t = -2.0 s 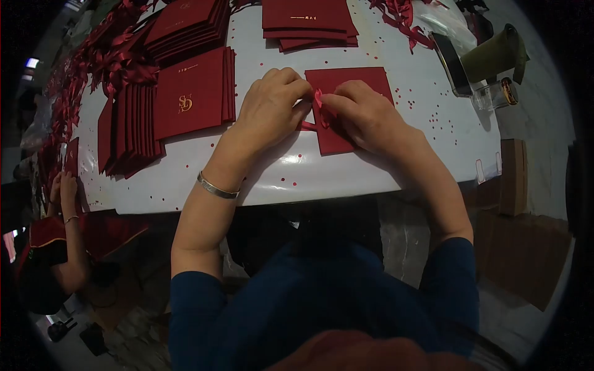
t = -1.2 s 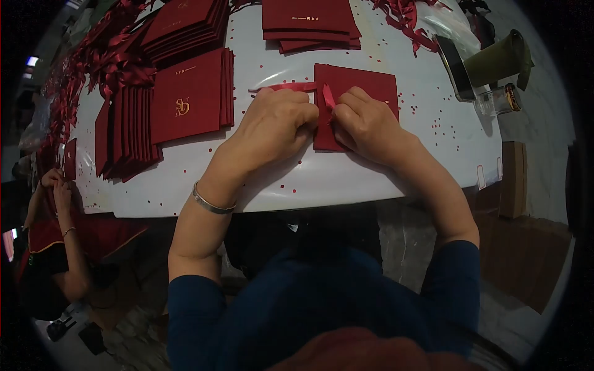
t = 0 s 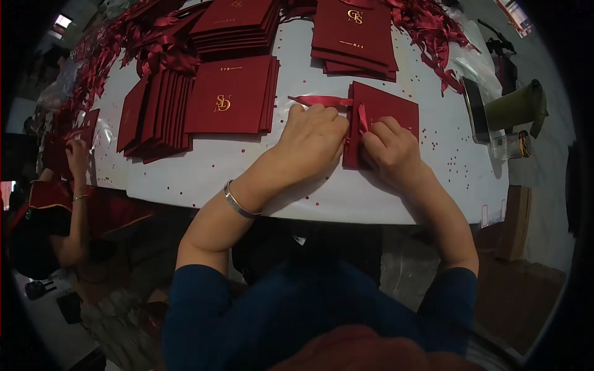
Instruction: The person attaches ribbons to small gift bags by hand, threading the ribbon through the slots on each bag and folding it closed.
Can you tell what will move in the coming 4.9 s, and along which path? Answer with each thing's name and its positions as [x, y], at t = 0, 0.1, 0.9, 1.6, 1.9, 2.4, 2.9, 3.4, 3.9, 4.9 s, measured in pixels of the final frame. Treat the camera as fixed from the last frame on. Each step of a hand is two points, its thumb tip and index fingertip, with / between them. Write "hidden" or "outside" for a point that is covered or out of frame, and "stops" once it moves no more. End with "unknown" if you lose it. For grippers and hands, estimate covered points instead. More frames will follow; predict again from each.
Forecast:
red gift bag with gold logo: [382, 121] [381, 126] [391, 138] [359, 170] [357, 171] [359, 167] [362, 163] [359, 156] [369, 164] [367, 166]
red satin ribbon: [362, 118] [357, 120] [355, 129] [295, 184] [295, 184] [300, 177] [307, 170] [309, 158] [312, 177] [313, 169]
red satin ribbon: hidden hidden [440, 73] [404, 150] [434, 161] [436, 165] [439, 165] [439, 164] [439, 163] [438, 152]
left hand: [339, 140]/[334, 138] [327, 129]/[324, 127] [360, 172]/[358, 162] [328, 97]/[326, 103] [334, 118]/[325, 127] [340, 117]/[331, 115] [347, 127]/[342, 115] [344, 120]/[342, 108] [352, 132]/[350, 123] [349, 140]/[354, 133]
right hand: [365, 147]/[369, 144] [363, 149]/[365, 141] [447, 91]/[443, 85] [400, 111]/[401, 101] [356, 141]/[358, 133] [363, 137]/[370, 139] [366, 137]/[373, 141] [367, 140]/[374, 142] [364, 134]/[372, 134] [361, 133]/[371, 133]

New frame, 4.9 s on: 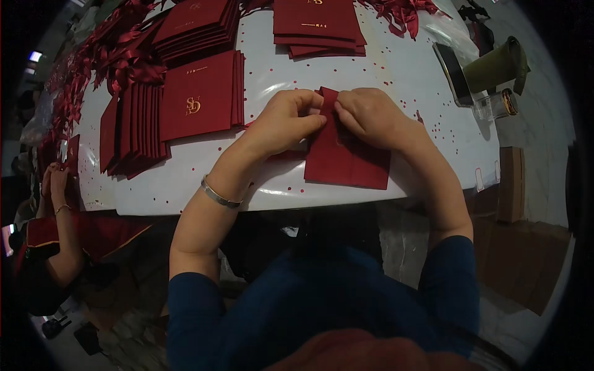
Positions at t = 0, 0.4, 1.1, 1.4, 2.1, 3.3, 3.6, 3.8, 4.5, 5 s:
red gift bag with gold logo: [346, 144] [345, 144] [347, 137] [350, 139] [347, 138] [351, 137] [351, 138] [351, 135] [353, 134] [360, 127]
red satin ribbon: [290, 155] [291, 158] [294, 154] [289, 159] [291, 155] [291, 155] [291, 155] [291, 155] [291, 155] [271, 138]
red satin ribbon: [420, 119] [421, 129] [421, 130] [421, 132] [416, 133] [331, 113] [328, 112] [327, 110] [332, 109] [337, 107]
stool with shiny white seat: hidden hidden hidden hidden hidden [310, 270] [310, 270] [312, 276] [243, 280] [243, 280]
left hand: [324, 120]/[329, 112] [324, 122]/[330, 115] [320, 116]/[324, 107] [320, 114]/[328, 106] [289, 85]/[284, 79] [299, 278]/[293, 276] [344, 278]/[341, 281] [349, 279]/[348, 283] [304, 272]/[295, 269] [346, 128]/[342, 127]
right hand: [336, 111]/[346, 109] [336, 116]/[348, 115] [324, 114]/[336, 111] [330, 112]/[345, 112] [328, 113]/[334, 105] [338, 122]/[339, 116] [339, 122]/[339, 116] [340, 120]/[339, 114] [340, 119]/[345, 113] [338, 99]/[339, 94]

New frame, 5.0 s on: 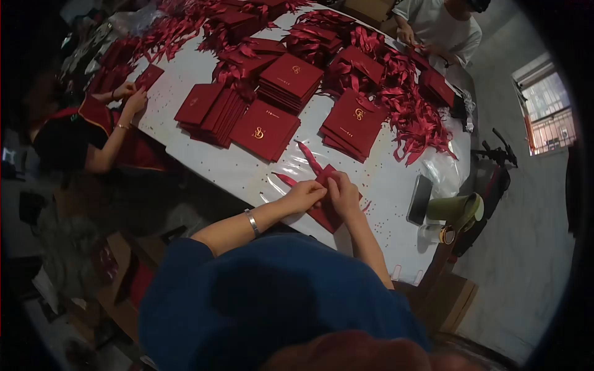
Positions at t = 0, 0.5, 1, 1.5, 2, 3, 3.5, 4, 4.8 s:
red gift bag with gold logo: [330, 199] [328, 195] [331, 196] [325, 198] [333, 187] [333, 193] [331, 198] [332, 198] [335, 191]
red satin ribbon: [288, 180] [294, 177] [300, 177] [293, 177] [286, 169] [306, 160] stops
red satin ribbon: [327, 184] [326, 198] [335, 193] [330, 187] [331, 185] [332, 183] [328, 188] [327, 189] [331, 182]
left hand: [324, 196]/[323, 194] [319, 200]/[319, 204] [334, 210]/[335, 201] [303, 211]/[300, 209] [316, 201]/[318, 198] [308, 182]/[307, 175] [310, 199]/[310, 199] [311, 207]/[309, 208] [314, 196]/[314, 198]
right hand: [328, 180]/[332, 178] [337, 179]/[336, 172] [342, 178]/[340, 172] [335, 181]/[335, 171] [319, 196]/[321, 189] [325, 203]/[327, 199] [326, 200]/[329, 198] [322, 204]/[324, 202] [325, 199]/[327, 197]

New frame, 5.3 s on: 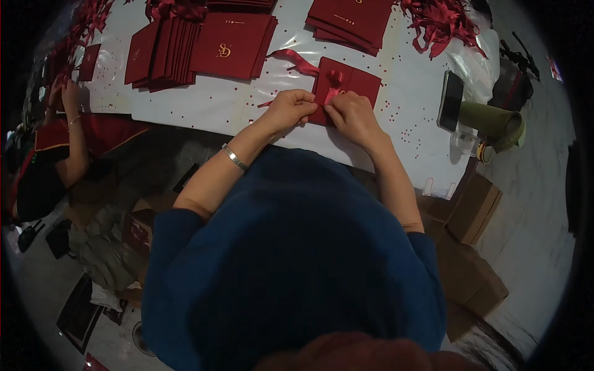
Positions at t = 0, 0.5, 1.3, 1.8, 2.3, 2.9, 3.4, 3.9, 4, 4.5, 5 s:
red gift bag with gold logo: [343, 95] [346, 93] [342, 92] [341, 92] [341, 90] [350, 88] [353, 89] stops
red satin ribbon: [335, 83] [335, 80] [333, 84] [329, 88] [322, 91] [340, 81] [342, 84] [335, 70] [323, 71] [360, 85] [346, 86]
left hand: [316, 106]/[317, 103] [317, 108]/[318, 104] [318, 113]/[319, 107] [297, 110]/[295, 110] [289, 90]/[287, 90] [290, 80]/[288, 65] [298, 83]/[298, 73] [297, 80]/[303, 80] [298, 80]/[305, 80] [301, 78]/[303, 80] [301, 93]/[304, 90]
right hand: [328, 108]/[332, 107] [324, 111]/[325, 108] [329, 113]/[332, 108] [330, 110]/[331, 100] [330, 110]/[331, 93] [337, 113]/[345, 87] [351, 101]/[351, 88] [349, 75]/[356, 46] [339, 77]/[334, 47] [378, 68]/[380, 58] [352, 79]/[358, 71]

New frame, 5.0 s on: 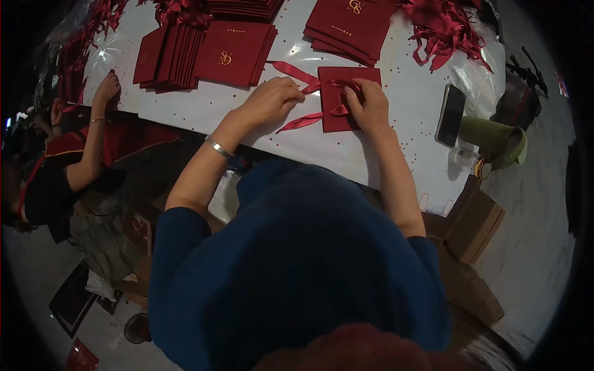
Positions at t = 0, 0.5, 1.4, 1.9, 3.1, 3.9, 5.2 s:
red gift bag with gold logo: [350, 99] [351, 99] [349, 99] [329, 113] hidden hidden [348, 41]
red satin ribbon: [302, 122] [302, 122] [302, 122] [324, 144] hidden hidden hidden
red satin ribbon: [341, 97] [340, 97] [326, 97] [326, 109] hidden hidden [350, 17]
stack of red gift bags with ribbons: [349, 26] [349, 26] [349, 26] [349, 26] [366, 26] [368, 38] [346, 47]
left hand: [296, 103]/[299, 100] [299, 111]/[295, 108] [267, 101]/[263, 98] [280, 124]/[275, 117] [353, 45]/[355, 22] [356, 41]/[356, 22] [346, 22]/outside
right hand: [346, 91]/[353, 82] [345, 94]/[352, 85] [350, 98]/[357, 86] [349, 129]/[345, 115] [367, 48]/[397, 26] [391, 35]/[416, 4] [409, 42]/[424, 33]

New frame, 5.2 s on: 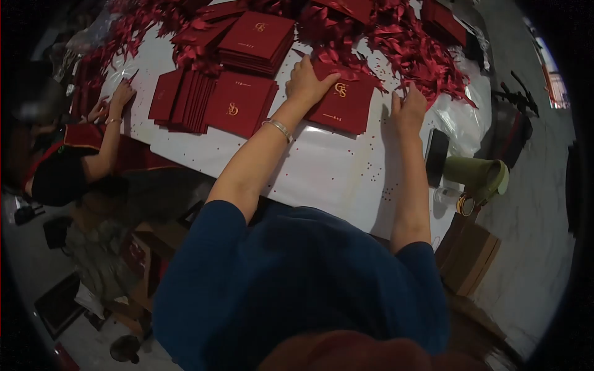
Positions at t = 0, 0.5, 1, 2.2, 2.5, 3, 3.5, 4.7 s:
red gift bag with gold logo: [237, 103] [244, 102] [269, 133] [295, 179] [300, 171] [319, 184] [319, 184] [323, 183]
red satin ribbon: [406, 89] [401, 145] [401, 152] [370, 162] stops
left hand: [338, 79]/[306, 56] [252, 102]/[226, 83] [272, 128]/[253, 96] [263, 186]/[265, 181] [276, 170]/[276, 163] [305, 168]/[310, 165] [304, 171]/[307, 168] [307, 171]/[309, 163]
right hand: [394, 94]/[408, 84] [379, 177]/[382, 168] [361, 157]/[364, 155] [316, 179]/[317, 175] [317, 182]/[317, 177] [318, 173]/[317, 169] [319, 173]/[318, 170] [312, 171]/[312, 167]

